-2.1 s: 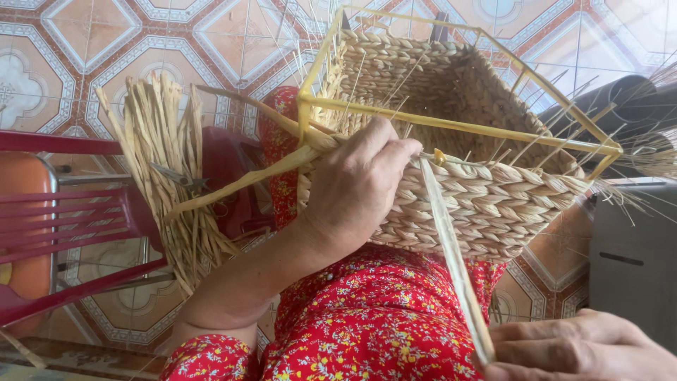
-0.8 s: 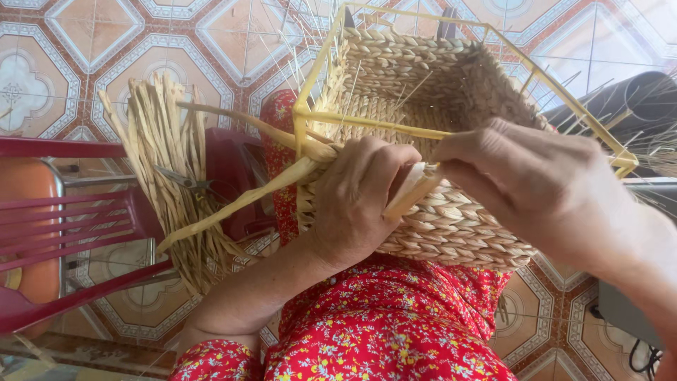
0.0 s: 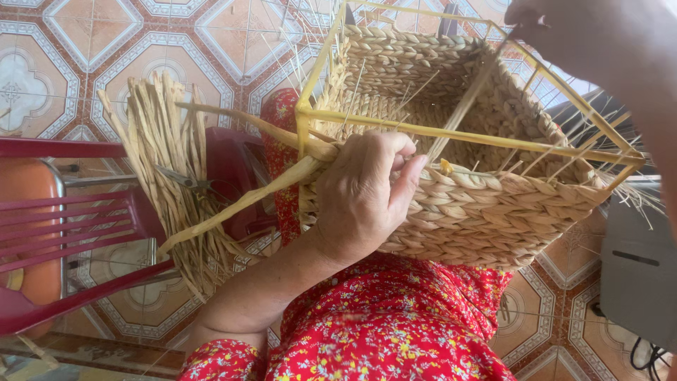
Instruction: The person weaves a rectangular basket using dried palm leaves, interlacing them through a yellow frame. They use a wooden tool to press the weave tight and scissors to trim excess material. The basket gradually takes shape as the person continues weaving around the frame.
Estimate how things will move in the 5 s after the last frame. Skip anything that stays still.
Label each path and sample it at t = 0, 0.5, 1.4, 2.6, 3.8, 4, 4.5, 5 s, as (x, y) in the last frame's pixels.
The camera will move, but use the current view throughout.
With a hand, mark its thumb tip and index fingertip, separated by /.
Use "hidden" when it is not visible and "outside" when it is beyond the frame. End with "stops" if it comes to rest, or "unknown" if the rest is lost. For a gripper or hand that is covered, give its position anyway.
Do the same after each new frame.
dried palm leaf strip: (465, 101) (449, 101) (455, 109) (434, 108) (538, 82) (554, 126) (446, 96) (463, 84)
left hand: (423, 161)/(407, 157) (421, 192)/(431, 174) (426, 196)/(434, 179) (404, 172)/(416, 153) (433, 178)/(440, 151) (431, 172)/(430, 161) (432, 178)/(423, 165) (417, 170)/(416, 160)
right hand: (513, 35)/(513, 19) (435, 119)/(420, 116) (437, 157)/(430, 151) (431, 201)/(434, 185) (450, 151)/(417, 122) (439, 171)/(414, 156) (449, 87)/(449, 96) (485, 29)/(489, 32)

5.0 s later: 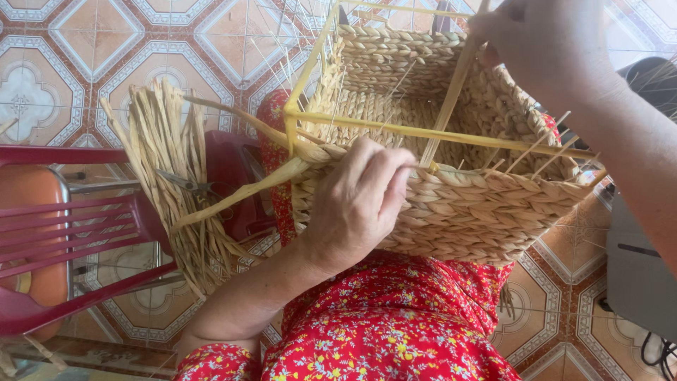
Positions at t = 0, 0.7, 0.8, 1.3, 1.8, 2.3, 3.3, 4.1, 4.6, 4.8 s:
dried palm leaf strip: (457, 83) (463, 91) (469, 93) (474, 96) (465, 97) (419, 150) (532, 111) (446, 111) (459, 144) (456, 151)
left hand: (411, 168)/(410, 158) (410, 190)/(426, 173) (409, 192)/(426, 175) (413, 193)/(427, 179) (432, 183)/(425, 183) (408, 182)/(419, 167) (407, 181)/(437, 164) (415, 167)/(428, 142) (431, 168)/(438, 145) (430, 166)/(438, 146)
right hand: (477, 28)/(481, 32) (446, 124)/(437, 116) (444, 131)/(436, 121) (444, 157)/(430, 135) (439, 157)/(421, 139) (486, 203)/(488, 171) (618, 70)/(598, 61) (464, 117)/(462, 118) (495, 165)/(450, 125) (478, 168)/(445, 150)

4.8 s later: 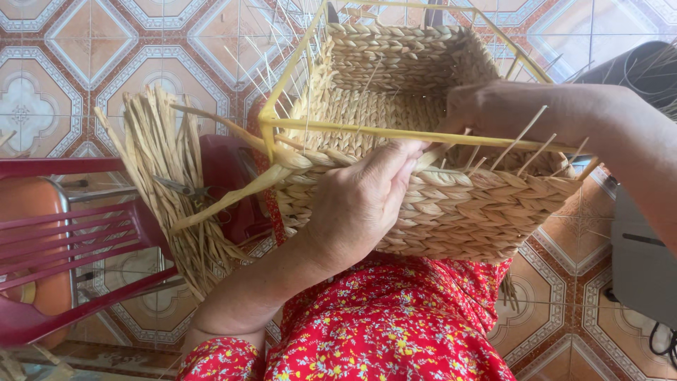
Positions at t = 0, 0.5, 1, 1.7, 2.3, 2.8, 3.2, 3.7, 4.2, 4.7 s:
dried palm leaf strip: (444, 146) (455, 99) (463, 100) (467, 81) (456, 112) (449, 123) (436, 137) (434, 141) (426, 230) (511, 125)
left hand: (414, 165)/(419, 144) (405, 175)/(413, 163) (425, 158)/(417, 149) (413, 156)/(410, 145) (413, 192)/(431, 172) (419, 197)/(437, 183) (422, 178)/(415, 162) (415, 165)/(408, 161) (423, 163)/(408, 154) (411, 178)/(432, 160)
right hand: (467, 162)/(433, 146) (473, 79)/(461, 65) (496, 54)/(477, 24) (513, 27)/(490, 9) (465, 125)/(450, 115) (449, 137)/(432, 132) (441, 139)/(423, 127) (474, 162)/(478, 140) (456, 340)/(454, 321) (580, 136)/(561, 124)

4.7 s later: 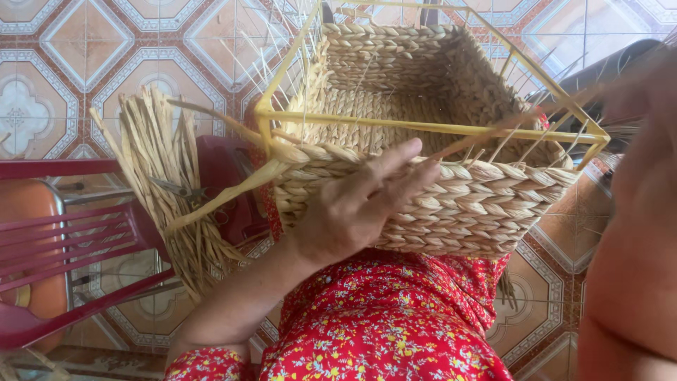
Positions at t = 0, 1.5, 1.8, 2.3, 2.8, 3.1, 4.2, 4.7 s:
dried palm leaf strip: (513, 122) (445, 81) (448, 97) (441, 116) (438, 128) (447, 128) (500, 212) (429, 142)
left hand: (410, 176)/(431, 158) (423, 151)/(412, 154) (427, 170)/(421, 160) (431, 179)/(415, 161) (428, 183)/(421, 160) (432, 169)/(425, 163) (428, 167)/(426, 158) (421, 197)/(432, 170)
right hand: (584, 133)/(564, 121) (467, 30)/(471, 40) (466, 68)/(458, 56) (439, 134)/(431, 131) (436, 147)/(434, 146) (445, 151)/(439, 149) (635, 292)/(607, 280) (490, 122)/(480, 115)

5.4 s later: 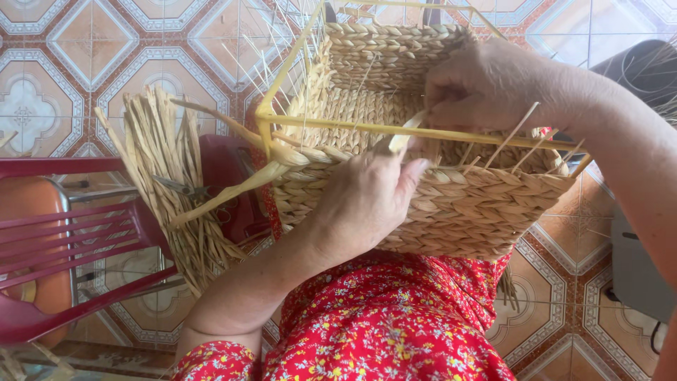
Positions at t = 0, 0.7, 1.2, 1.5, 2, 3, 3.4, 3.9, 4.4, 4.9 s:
dried palm leaf strip: (407, 129) (449, 119) (448, 125) (447, 124) (449, 127) (445, 150) (466, 185) (455, 204) (435, 141) (444, 150)
left hand: (419, 163)/(408, 161) (438, 164)/(436, 162) (445, 170)/(428, 169) (443, 172)/(427, 163) (446, 175)/(427, 164) (428, 152)/(422, 167) (429, 152)/(424, 152) (420, 168)/(440, 155) (435, 174)/(440, 148) (442, 173)/(427, 163)
right hand: (436, 122)/(445, 113) (465, 95)/(456, 83) (452, 117)/(451, 109) (456, 111)/(452, 108) (461, 120)/(454, 114) (509, 146)/(513, 126) (505, 223)/(510, 218) (510, 231)/(511, 230) (460, 77)/(432, 65) (456, 163)/(425, 146)

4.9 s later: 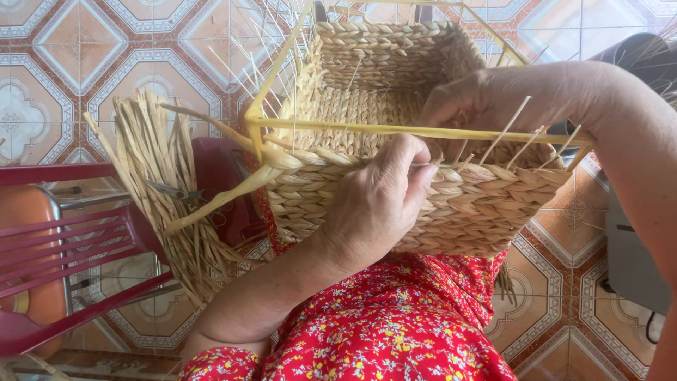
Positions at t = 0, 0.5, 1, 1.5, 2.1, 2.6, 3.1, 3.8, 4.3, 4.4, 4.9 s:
dried palm leaf strip: (434, 148) (439, 123) (439, 128) (440, 140) (451, 147) (439, 193) (492, 163) (494, 147) (465, 161) (463, 163) (471, 168)
left hand: (431, 172)/(415, 162) (431, 195)/(439, 172) (432, 195)/(442, 170) (430, 198)/(443, 174) (435, 172)/(434, 150) (420, 172)/(437, 155) (419, 178)/(441, 160) (450, 166)/(469, 154) (453, 171)/(464, 139) (457, 175)/(461, 138) (455, 173)/(463, 156)
right hand: (446, 161)/(415, 145) (457, 105)/(443, 98) (442, 119)/(440, 109) (442, 133)/(443, 127) (518, 95)/(509, 90) (450, 236)/(455, 232) (561, 173)/(573, 172) (508, 174)/(514, 165) (480, 165)/(498, 156) (478, 166)/(487, 161) (474, 190)/(481, 181)

